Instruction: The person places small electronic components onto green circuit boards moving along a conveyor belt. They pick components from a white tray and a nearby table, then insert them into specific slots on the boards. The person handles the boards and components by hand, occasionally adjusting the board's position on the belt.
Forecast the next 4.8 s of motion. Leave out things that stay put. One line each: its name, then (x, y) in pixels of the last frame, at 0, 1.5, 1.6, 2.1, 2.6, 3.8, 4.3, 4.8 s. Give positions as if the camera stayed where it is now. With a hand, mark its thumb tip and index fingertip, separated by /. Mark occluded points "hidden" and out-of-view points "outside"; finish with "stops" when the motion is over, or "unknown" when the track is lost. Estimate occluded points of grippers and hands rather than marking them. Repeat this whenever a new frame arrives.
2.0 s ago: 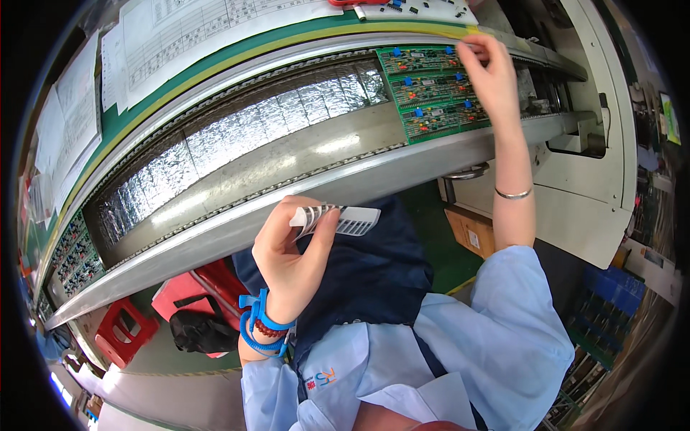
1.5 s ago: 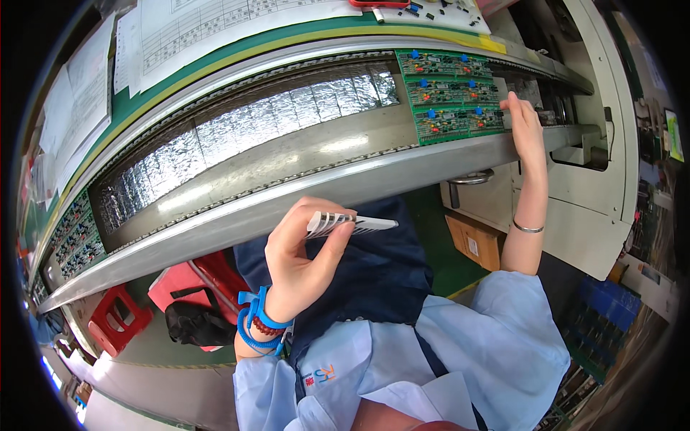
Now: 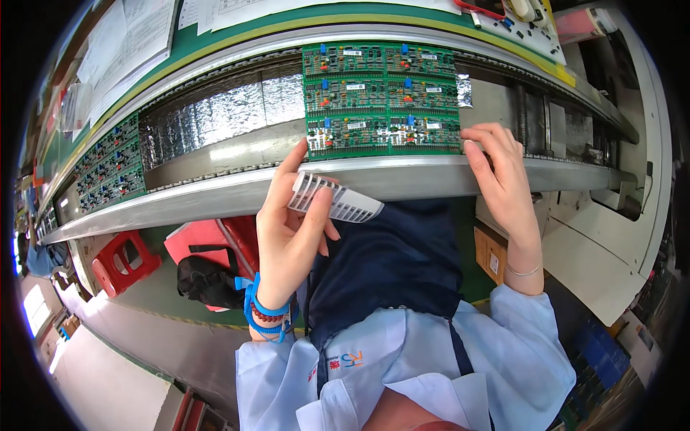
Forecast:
white barcode label sheet: (334, 200) (353, 211) (354, 211) (362, 210) (369, 209) (386, 208) (391, 208) (394, 208)
green circuit board panel: (385, 98) (407, 98) (408, 97) (417, 97) (421, 96) (425, 95) (427, 93) (445, 89)
left hand: (325, 193)/(328, 177) (342, 204)/(347, 193) unknown
right hand: (466, 149)/(467, 140) (483, 153)/(492, 133) (484, 153)/(493, 133) (490, 154)/(499, 135) (497, 155)/(505, 135) (513, 154)/(519, 135) (517, 155)/(521, 137) (517, 158)/(522, 138)

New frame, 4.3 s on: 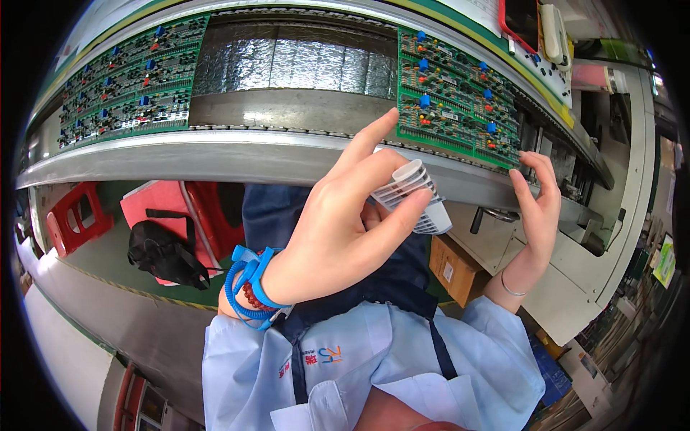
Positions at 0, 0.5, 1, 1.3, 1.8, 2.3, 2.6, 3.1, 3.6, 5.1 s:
white barcode label sheet: (414, 198) (416, 198) (417, 199) (418, 199) (427, 202) (429, 204) (426, 204) (421, 205) (414, 199) (327, 198)
green circuit board panel: (461, 98) (466, 99) (464, 96) (465, 98) (468, 100) (468, 100) (466, 100) (462, 99) (458, 100) (489, 110)

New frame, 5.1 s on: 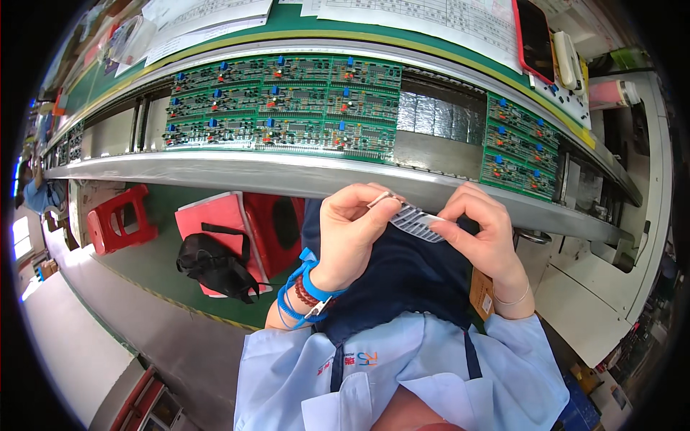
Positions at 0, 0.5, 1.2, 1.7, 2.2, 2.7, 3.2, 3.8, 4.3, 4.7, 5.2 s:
white barcode label sheet: (411, 219) (372, 223) (385, 225) (423, 219) (401, 213) (376, 213) (379, 213) (357, 208) (353, 210) (345, 210) (339, 207)
green circuit board panel: (329, 105) (329, 105) (344, 109) (381, 111) (369, 111) stops
left hand: (388, 202)/(389, 205) (356, 209)/(352, 208) (331, 189)/(326, 163) (370, 202)/(376, 169) (361, 194)/(361, 173) (366, 207)/(367, 187) (379, 211)/(373, 209) (353, 200)/(347, 197) (347, 204)/(343, 200) (340, 204)/(337, 199) (334, 202)/(332, 191)
right hand: (433, 228)/(443, 225) (396, 241)/(407, 237) (408, 238)/(418, 236) (443, 235)/(452, 233) (423, 230)/(432, 228) (399, 231)/(407, 226) (394, 220)/(397, 206) (431, 147)/(445, 130) (445, 128)/(456, 114) (442, 115)/(457, 101) (449, 89)/(457, 88)

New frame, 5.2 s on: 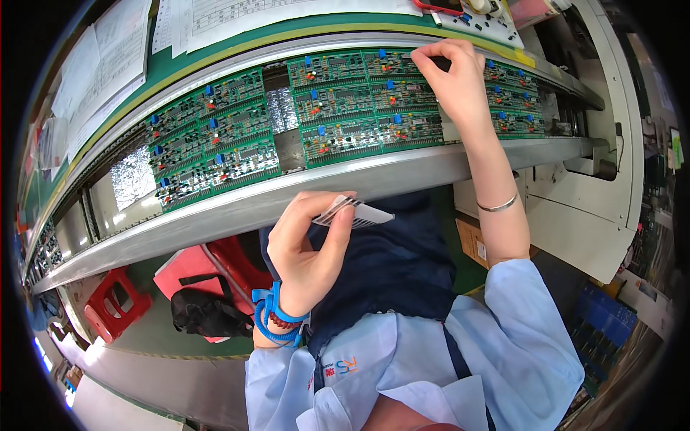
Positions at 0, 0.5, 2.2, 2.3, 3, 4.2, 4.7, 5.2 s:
white barcode label sheet: (356, 213) (358, 205) (342, 221) (342, 221) (336, 226) (358, 218) (352, 222) (361, 224)
green circuit board panel: (370, 102) (381, 97) (387, 98) (387, 98) (387, 98) (391, 96) (391, 95) (402, 94)
left hand: (348, 210)/(342, 200) (338, 201)/(336, 190) (332, 212)/(327, 213) (331, 212)/(326, 214) (324, 217)/(316, 218) (352, 198)/(349, 198) (340, 205)/(342, 206) (353, 207)/(350, 208)
right hand: (414, 59)/(419, 56) (412, 78)/(412, 65) (386, 87)/(399, 68) (384, 87)/(398, 68) (381, 58)/(389, 55) (469, 133)/(470, 127) (480, 128)/(481, 124) (488, 127)/(489, 123)

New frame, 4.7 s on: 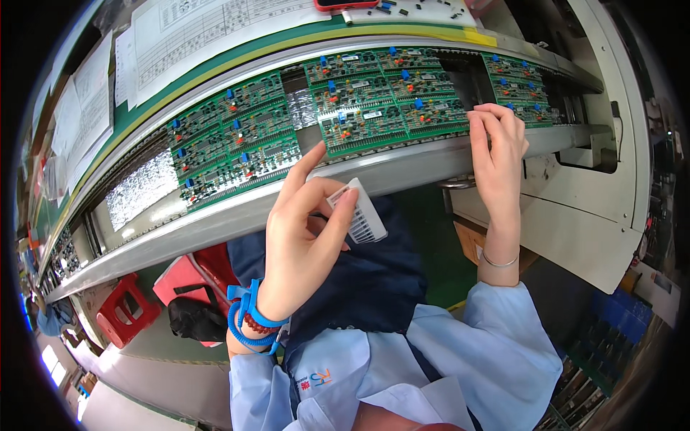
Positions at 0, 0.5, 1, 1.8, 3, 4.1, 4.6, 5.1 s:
white barcode label sheet: (360, 212) (368, 213) (381, 209) (357, 224) hidden (309, 213) (334, 221) (328, 231)
green circuit board panel: (520, 89) (520, 89) (520, 89) (520, 89) (520, 89) (520, 89) (565, 94) (579, 102)
green circuit board panel: (389, 97) (399, 95) (411, 93) (406, 92) (406, 92) (474, 81) (516, 86) (541, 91)
green circuit board panel: (232, 138) (232, 138) (232, 138) (232, 138) (226, 149) (222, 135) (248, 132) (248, 132)
left hand: (350, 197)/(350, 198) (361, 198)/(358, 199) (377, 194)/(372, 195) (354, 221)/(350, 220) (347, 181)/(337, 180) (298, 186)/(298, 167) (318, 204)/(321, 209) (311, 221)/(311, 225)
right hand: (472, 122)/(473, 118) (480, 121)/(480, 117) (487, 120)/(487, 116) (469, 239)/(454, 239) outside/(398, 405) (414, 121)/(425, 112) (454, 108)/(468, 107) (482, 100)/(494, 103)

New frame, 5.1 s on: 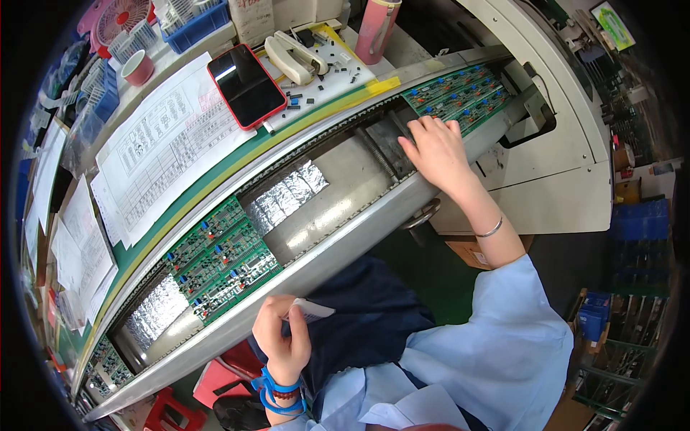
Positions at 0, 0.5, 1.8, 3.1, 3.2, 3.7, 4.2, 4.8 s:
white barcode label sheet: (309, 309) (300, 302) (277, 309) (285, 309) (285, 309) (290, 305) (299, 298) (292, 297)
green circuit board panel: (484, 88) (505, 78) hidden hidden hidden hidden hidden hidden
green circuit board panel: (447, 101) (481, 84) hidden hidden hidden hidden hidden hidden
left hand: (294, 306)/(294, 309) (268, 305)/(277, 301) (287, 316)/(258, 311) (285, 311)/(277, 306) (284, 311)/(278, 307) (279, 310)/(276, 306) (273, 313)/(271, 307) (288, 308)/(278, 296)
right hand: (403, 140)/(416, 136) (451, 108)/(460, 99) (294, 308)/(271, 289) (309, 301)/(309, 296) (311, 302)/(309, 298) (317, 301)/(319, 295) (326, 292)/(326, 287) (325, 292)/(325, 285)

